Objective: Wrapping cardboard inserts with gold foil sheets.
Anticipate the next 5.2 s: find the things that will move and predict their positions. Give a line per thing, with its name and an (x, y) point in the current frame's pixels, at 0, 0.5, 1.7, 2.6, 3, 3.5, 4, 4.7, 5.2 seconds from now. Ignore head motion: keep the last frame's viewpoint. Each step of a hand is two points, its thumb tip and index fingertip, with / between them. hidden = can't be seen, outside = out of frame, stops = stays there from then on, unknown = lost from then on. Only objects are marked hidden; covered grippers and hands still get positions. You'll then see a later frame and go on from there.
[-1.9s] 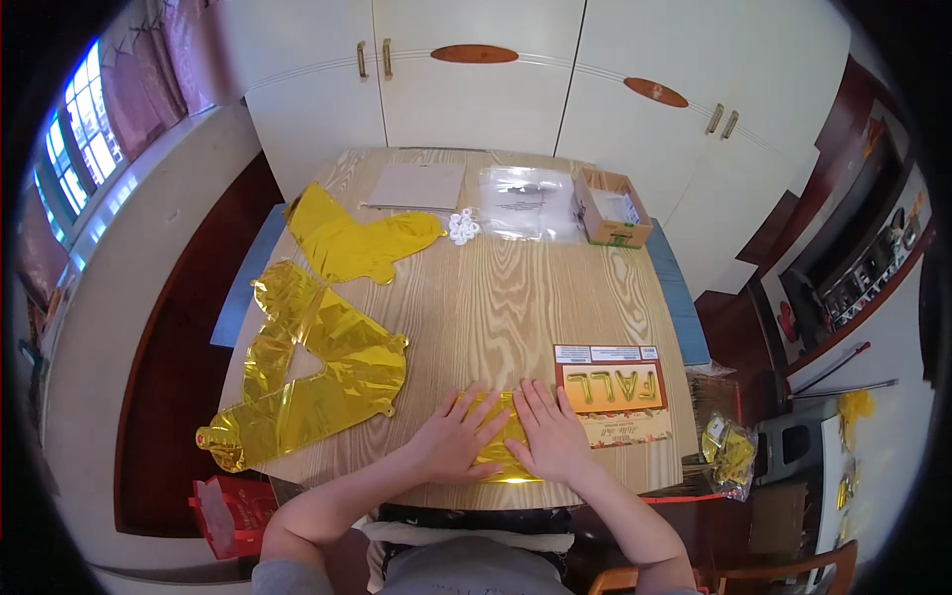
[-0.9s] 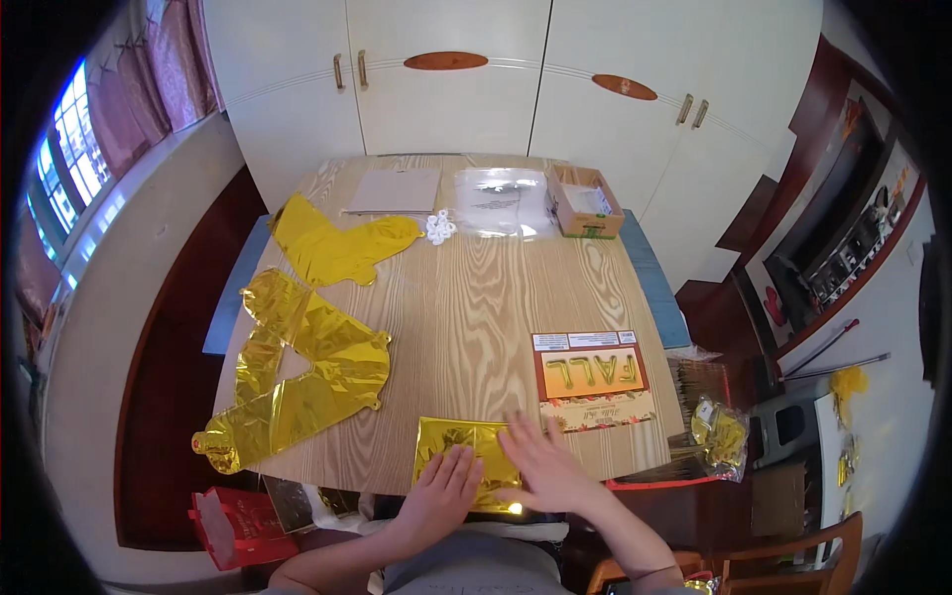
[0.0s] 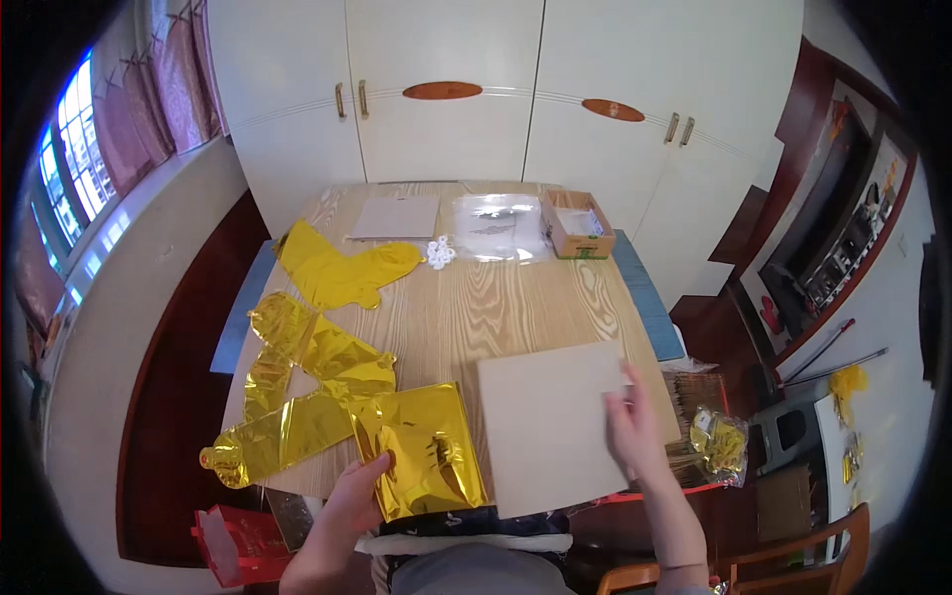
folded gold foil balloon: (421, 451) (484, 439) (506, 442) (509, 443) (498, 446) (451, 480) (455, 475) (457, 476) (454, 489)
cardboard insert printed FALL: (556, 427) (523, 441) (519, 439) (520, 441) (509, 446) (461, 475) (463, 465) (465, 473) (465, 486)
clear plastic bag with warning text: hidden hidden (500, 226) (500, 226) (500, 226) (500, 226) (496, 226) (551, 357) (558, 370)
left hand: (381, 455)/(397, 444) (461, 436)/(474, 437) (489, 482)/(491, 415) (490, 492)/(499, 419) (474, 478)/(461, 424) (428, 526)/(436, 525) (434, 521)/(441, 529) (453, 522)/(466, 517) (444, 527)/(450, 515)
right hand: (607, 400)/(623, 365) (553, 413)/(560, 386) (523, 452)/(530, 405) (531, 481)/(538, 401) unknown

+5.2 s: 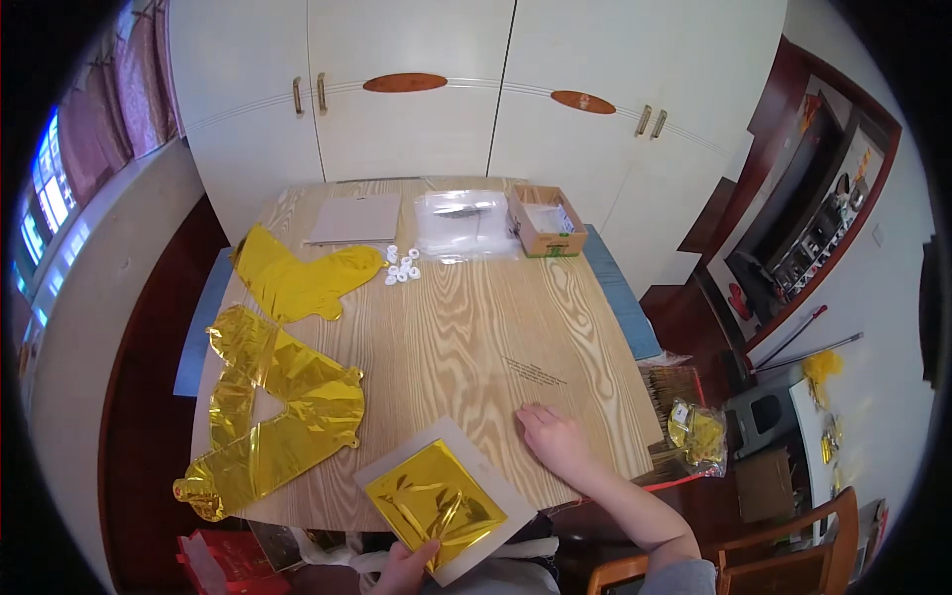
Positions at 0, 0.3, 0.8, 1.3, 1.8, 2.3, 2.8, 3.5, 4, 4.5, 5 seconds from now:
folded gold foil balloon: (434, 503) (437, 513) (444, 522) (430, 525) (445, 528) (447, 523) (447, 513) (463, 504) (461, 498) (439, 505) (453, 494)
cardboard insert printed FALL: (445, 500) (449, 509) (455, 519) (443, 522) (456, 524) (460, 520) (459, 510) (470, 501) (466, 493) (447, 500) (459, 489)
clear plastic bag with warning text: (535, 379) (532, 395) (528, 404) (524, 416) (527, 412) (532, 421) (536, 434) (530, 438) (527, 440) (490, 459) (465, 476)
left hand: (428, 542)/(433, 529) (426, 554)/(431, 547) (426, 561)/(432, 553) (417, 561)/(422, 555) (432, 566)/(436, 560) (436, 560)/(442, 556) (444, 552)/(451, 548) (469, 542)/(479, 537) (471, 540)/(479, 541) (462, 547)/(468, 540) (449, 546)/(454, 546)
right hand: (522, 426)/(522, 413) (522, 445)/(522, 432) (513, 456)/(518, 446) (509, 465)/(514, 460) (510, 450)/(511, 445) (503, 453)/(507, 448) (505, 465)/(505, 458) (501, 468)/(504, 462) (507, 478)/(508, 472) (472, 507)/(469, 498) (463, 517)/(460, 507)

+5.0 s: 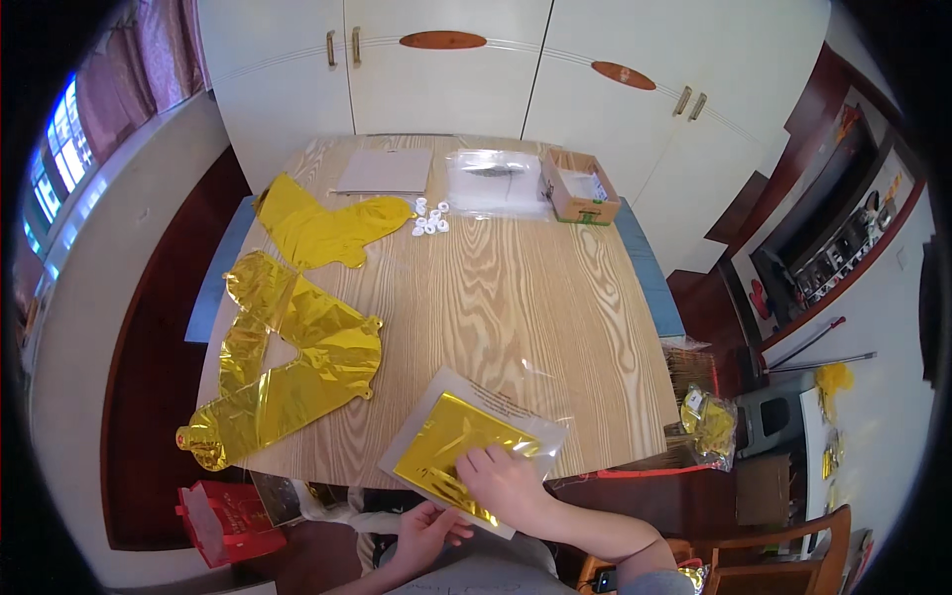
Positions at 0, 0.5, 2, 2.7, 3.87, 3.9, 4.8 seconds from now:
folded gold foil balloon: (464, 455) (466, 453) (453, 447) (454, 441) (456, 424) (456, 425) (459, 412)
cardboard insert printed FALL: (472, 451) (472, 450) (456, 438) (457, 430) (457, 414) (456, 413) (466, 403)
clear plastic bag with warning text: (482, 436) (478, 443) (456, 437) (457, 432) (457, 415) (456, 415) (466, 406)
left hand: (453, 510)/(458, 511) (457, 510)/(462, 504) (461, 498)/(468, 507) (458, 499)/(460, 515) (452, 430)/(436, 378) (452, 430)/(435, 378) (403, 280)/(401, 279)
right hand: (473, 480)/(471, 469) (478, 479)/(477, 470) (471, 507)/(454, 466) (471, 497)/(461, 465) (456, 456)/(470, 388) (456, 458)/(470, 388) (490, 410)/(502, 371)

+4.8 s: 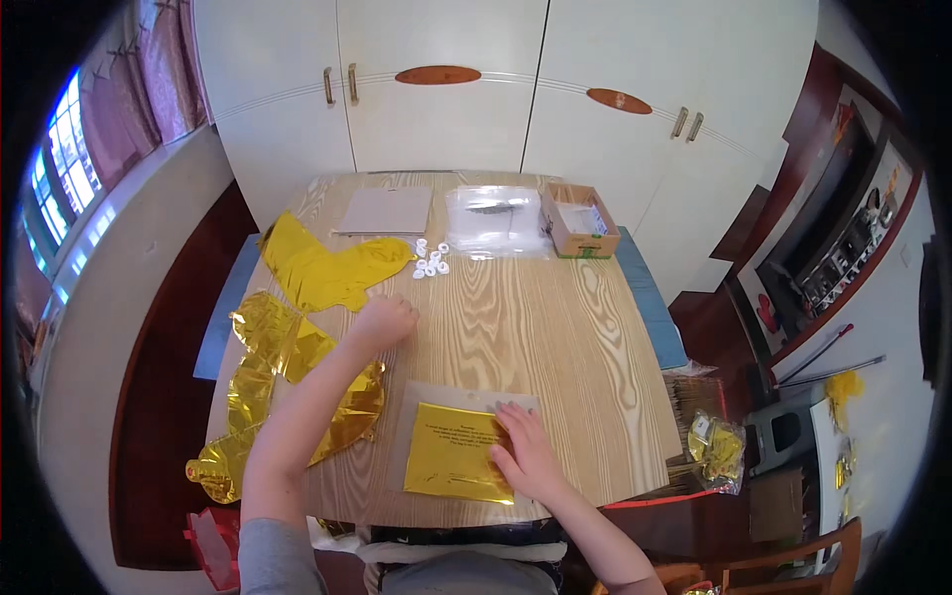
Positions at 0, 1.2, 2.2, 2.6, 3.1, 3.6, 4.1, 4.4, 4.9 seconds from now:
folded gold foil balloon: (460, 452) (458, 453) (453, 483) (450, 461) stops
cardboard insert printed FALL: (467, 443) (462, 446) (456, 475) (452, 461) (449, 462) (454, 458) stops
clear plastic bag with warning text: (467, 446) (460, 449) (455, 478) (450, 461) (449, 461) (453, 457) stops
left hand: (404, 322)/(402, 321) (435, 528)/(433, 519) (450, 565)/(447, 560) (435, 533)/(437, 519) (465, 540)/(461, 517) (477, 525)/(467, 504) (434, 549)/(426, 537) (463, 557)/(469, 542) (496, 545)/(506, 527)
right hand: (490, 450)/(501, 412) (477, 505)/(472, 483) (480, 530)/(473, 516) (483, 502)/(477, 490) (480, 501)/(475, 488) (480, 511)/(473, 492) (473, 508)/(468, 490) (499, 510)/(495, 483) (513, 503)/(514, 492)

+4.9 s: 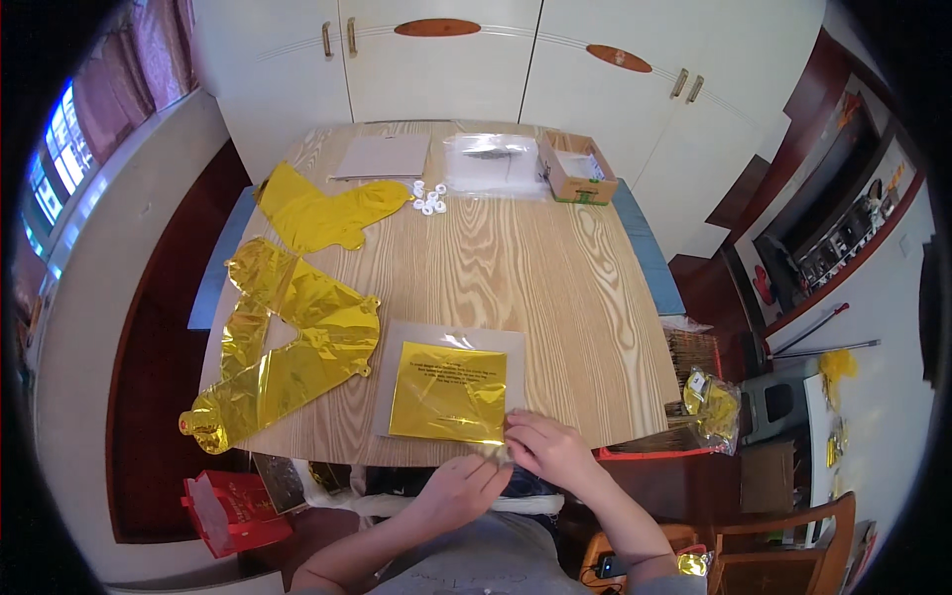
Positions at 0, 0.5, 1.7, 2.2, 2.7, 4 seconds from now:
left hand: (494, 488)/(504, 468) (504, 484)/(505, 466) (508, 443)/(506, 423) (510, 433)/(506, 416) (509, 432)/(513, 412) (387, 440)/(401, 412)
right hand: (511, 443)/(513, 430) (514, 444)/(514, 431) (526, 457)/(521, 441) (527, 457)/(524, 444) (529, 452)/(528, 442) (404, 467)/(405, 461)

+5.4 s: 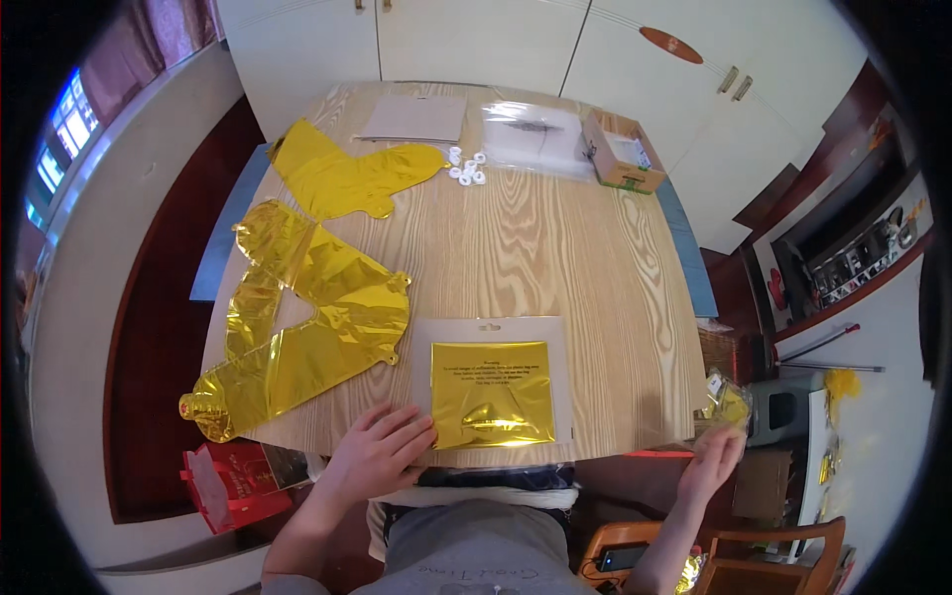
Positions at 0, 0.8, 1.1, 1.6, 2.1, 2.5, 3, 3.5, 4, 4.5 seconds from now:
left hand: (419, 464)/(431, 433) (426, 464)/(429, 447) (422, 459)/(420, 449) (417, 446)/(414, 449) (416, 442)/(410, 450) (452, 466)/(458, 451) (470, 483)/(468, 442) (463, 454)/(461, 413) (501, 413)/(491, 364) (483, 409)/(453, 353)
right hand: (708, 435)/(708, 435) (560, 465)/(566, 440) (554, 462)/(565, 446) (559, 447)/(564, 446) (562, 442)/(572, 442) (558, 450)/(553, 436) (553, 457)/(543, 443) (546, 437)/(547, 413) (510, 403)/(519, 362) (512, 396)/(533, 352)

